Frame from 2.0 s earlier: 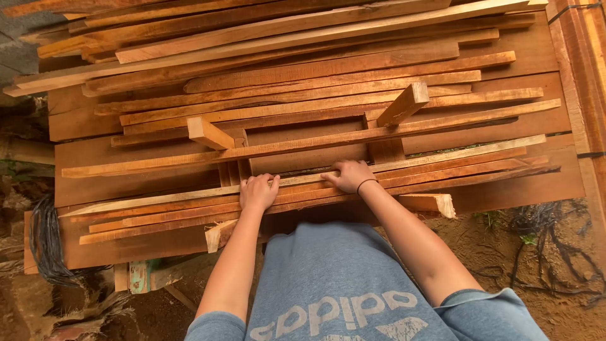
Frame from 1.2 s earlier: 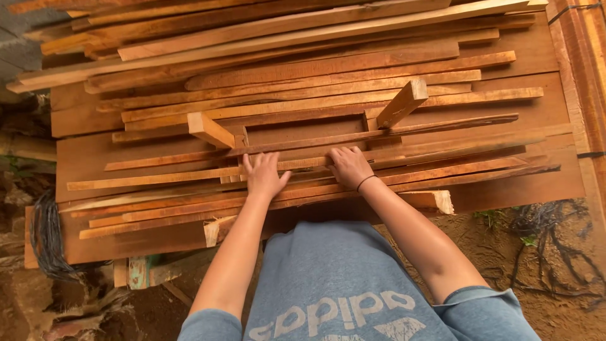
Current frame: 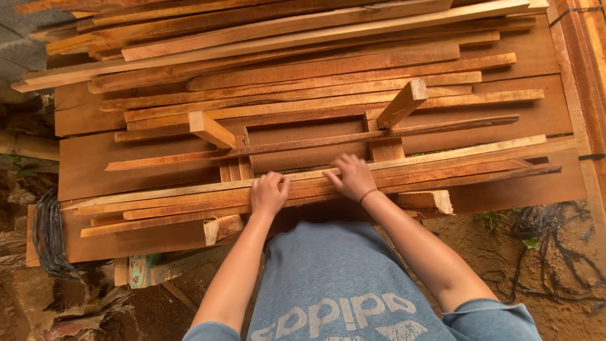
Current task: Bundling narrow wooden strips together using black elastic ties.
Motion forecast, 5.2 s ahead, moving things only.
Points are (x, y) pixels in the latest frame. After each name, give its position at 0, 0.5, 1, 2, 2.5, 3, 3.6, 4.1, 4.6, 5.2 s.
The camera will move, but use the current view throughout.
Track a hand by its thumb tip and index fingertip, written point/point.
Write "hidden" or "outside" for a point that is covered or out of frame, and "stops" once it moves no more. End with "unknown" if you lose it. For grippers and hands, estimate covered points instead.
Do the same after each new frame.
long orange wooden strip: (312, 182) (315, 184) (315, 184) (314, 186) (308, 184) (289, 192) (288, 182) (284, 176) (282, 174) (284, 168)
dark brown wooden strip: (312, 143) (314, 147) (316, 155) (313, 175) (308, 175) (284, 179) (285, 172) (281, 164) (282, 164) (284, 158)
short orange wooden strip: (322, 189) (328, 191) (328, 191) (324, 191) (317, 192) (299, 199) (299, 190) (299, 183) (298, 190) (298, 177)
orange wooden strip with dark tip: (320, 198) (320, 198) (320, 198) (318, 199) (311, 199) (284, 207) (281, 196) (279, 189) hidden hidden
left hand: (289, 179)/(284, 180) (289, 172)/(260, 153) (279, 165)/(266, 154) (278, 173)/(275, 179) (265, 195)/(275, 209) (278, 218)/(290, 210) (277, 204)/(291, 196) (272, 197)/(287, 188) (269, 191)/(283, 180) (254, 176)/(274, 171)
right hand: (327, 173)/(333, 167) (324, 149)/(323, 141) (327, 162)/(333, 148) (321, 184)/(330, 170) (331, 208)/(321, 167) (333, 208)/(320, 171) (331, 198)/(317, 160) (324, 189)/(309, 150) (321, 190)/(314, 160) (308, 168)/(309, 156)

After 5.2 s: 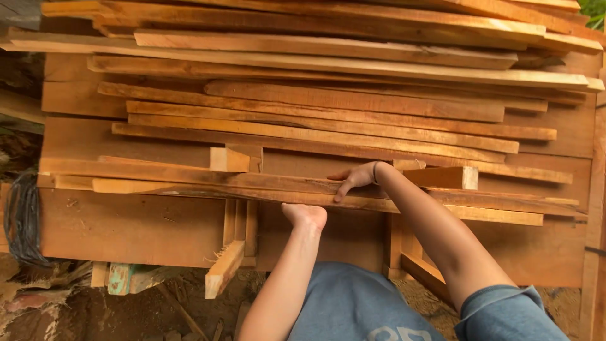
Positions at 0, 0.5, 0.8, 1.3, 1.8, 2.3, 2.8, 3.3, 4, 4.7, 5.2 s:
long orange wooden strip: (303, 188) (291, 182) (293, 183) (322, 182) (336, 188) stops
dark brown wooden strip: (308, 181) (306, 178) (307, 180) (333, 179) hidden hidden hidden hidden hidden hidden hidden
short orange wooden strip: (314, 199) (303, 195) (305, 197) (333, 200) (348, 205) (344, 217) (341, 219) (344, 238) (345, 246) stops
orange wooden strip with dark tip: hidden hidden hidden hidden hidden hidden (334, 196) (334, 196) (338, 197) (331, 218) (334, 216)
left hand: (271, 198)/(292, 190) (276, 197)/(298, 189) (290, 184)/(307, 180) (305, 209)/(309, 202) (298, 214)/(292, 191) (295, 214)/(297, 201) (293, 215)/(293, 202) (299, 237)/(300, 228) (294, 202)/(297, 188) (293, 221)/(288, 203) (299, 220)/(289, 204)
right hand: (335, 200)/(331, 179) (333, 206)/(335, 177) (332, 210)/(336, 181) (343, 209)/(355, 179) (361, 216)/(358, 199) (360, 223)/(363, 208) (362, 223)/(363, 213) (357, 247)/(365, 228) (376, 206)/(379, 195) (358, 230)/(366, 211) (360, 223)/(365, 210)

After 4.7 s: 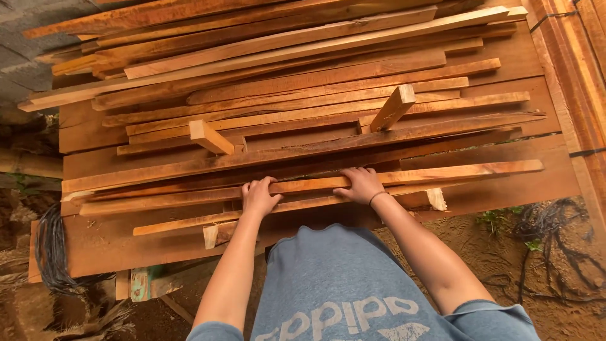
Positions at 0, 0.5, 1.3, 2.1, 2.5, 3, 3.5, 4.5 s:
thin reddish wooden strip: hidden (302, 167) (302, 167) (303, 173) (305, 175) (303, 175) (304, 186) (304, 187)
left hand: (280, 195)/(274, 181) (284, 190)/(274, 181) (279, 182)/(268, 180) (273, 183)/(264, 168) (279, 184)/(274, 177) (278, 177)/(269, 178) (278, 183)/(274, 182) (280, 181)/(270, 170)
right hand: (337, 189)/(344, 174) (339, 184)/(341, 172) (335, 178)/(345, 168) (340, 177)/(343, 157) (346, 175)/(350, 165) (338, 174)/(348, 165) (339, 181)/(345, 171) (332, 172)/(347, 160)

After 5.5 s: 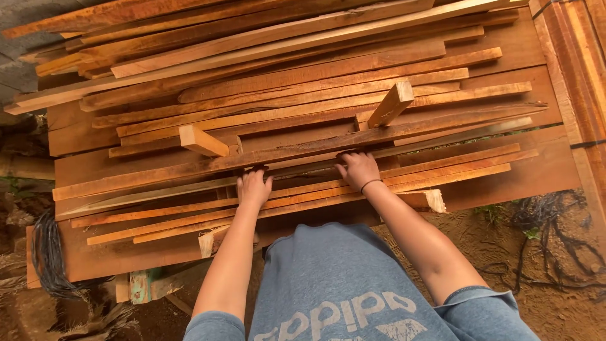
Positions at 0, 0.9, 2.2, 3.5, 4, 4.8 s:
long orange wooden strip: (299, 152) (303, 151) (313, 159) stops
pale pointed wooden strip: (303, 170) (306, 180) (308, 182) (306, 176) stops
left hand: (271, 177)/(262, 174) (269, 165)/(264, 145) (281, 193)/(278, 185) (283, 180)/(276, 170) (287, 200)/(278, 193) (282, 180)/(278, 183)
right hand: (338, 167)/(344, 160) (328, 155)/(330, 128) (344, 185)/(346, 177) (336, 170)/(335, 156) (330, 194)/(334, 182) (329, 198)/(335, 183)

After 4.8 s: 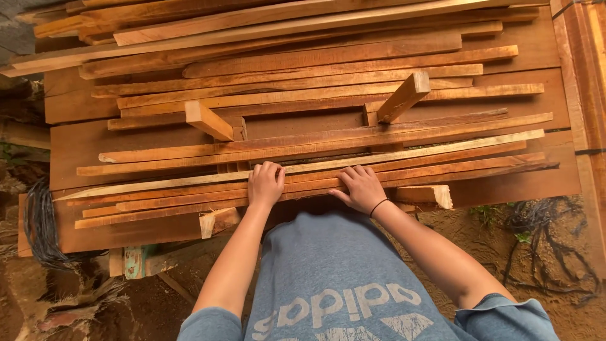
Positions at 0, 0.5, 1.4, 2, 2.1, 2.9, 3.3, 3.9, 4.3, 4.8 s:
long orange wooden strip: (314, 148) (314, 148) (339, 159) (311, 169) (314, 167) (313, 176) (318, 181) (318, 181) (316, 178) (313, 181)
dark brown wooden strip: (305, 140) (305, 140) (305, 140) (305, 140) (305, 140) (305, 140) (309, 144) (314, 150) (317, 162) (315, 169)
left hand: (285, 170)/(280, 172) (295, 185)/(289, 188) (275, 165)/(272, 163) (274, 170)/(267, 160) (276, 171)/(272, 168) (273, 167)/(270, 181) (284, 157)/(269, 140) (289, 159)/(278, 154) (289, 169)/(280, 162) (287, 170)/(276, 171)
right hand: (332, 192)/(339, 176) (336, 189)/(343, 180) (345, 163)/(346, 151) (345, 169)/(346, 158) (346, 168)/(347, 157) (336, 173)/(340, 169) (323, 143)/(335, 124) (327, 155)/(335, 144) (332, 164)/(338, 154) (325, 171)/(336, 161)

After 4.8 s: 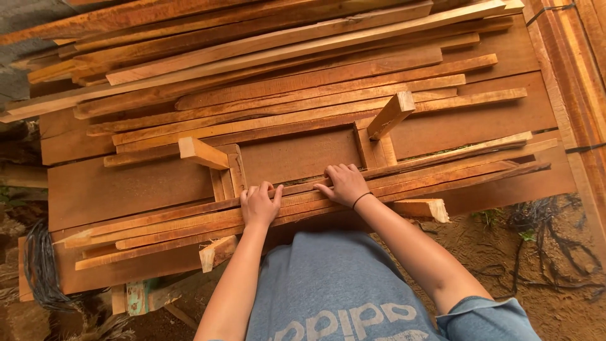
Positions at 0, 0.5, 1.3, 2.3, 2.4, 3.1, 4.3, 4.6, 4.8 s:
long orange wooden strip: (308, 196) (307, 194) (312, 194) (304, 196) (304, 196) (302, 199) (311, 195) (302, 188) (289, 193)
dark brown wooden strip: (308, 186) (306, 183) (302, 165) (292, 169) (292, 172) (296, 179) (307, 183) (292, 179) (279, 185)
short orange wooden strip: (314, 204) (314, 202) (319, 202) (311, 205) (313, 204) (310, 205) (316, 203) (307, 195) (299, 200)
orange wooden strip with dark tip: (312, 212) (311, 209) (313, 198) (301, 202) (302, 202) (302, 208) (310, 211) (297, 205) (287, 210)
left hand: (281, 188)/(271, 190) (283, 186)/(275, 192) (280, 185)/(273, 178) (283, 185)/(279, 179) (283, 186)/(279, 181) (286, 193)/(279, 184) (290, 191)/(284, 185) (284, 182)/(280, 175) (278, 222)/(285, 236)
right hand: (318, 187)/(328, 176) (319, 183)/(329, 177) (317, 178)/(323, 164) (319, 180)/(325, 171) (320, 179)/(326, 170) (320, 186)/(326, 174) (320, 184)/(322, 177) (310, 194)/(321, 169) (315, 218)/(304, 170)

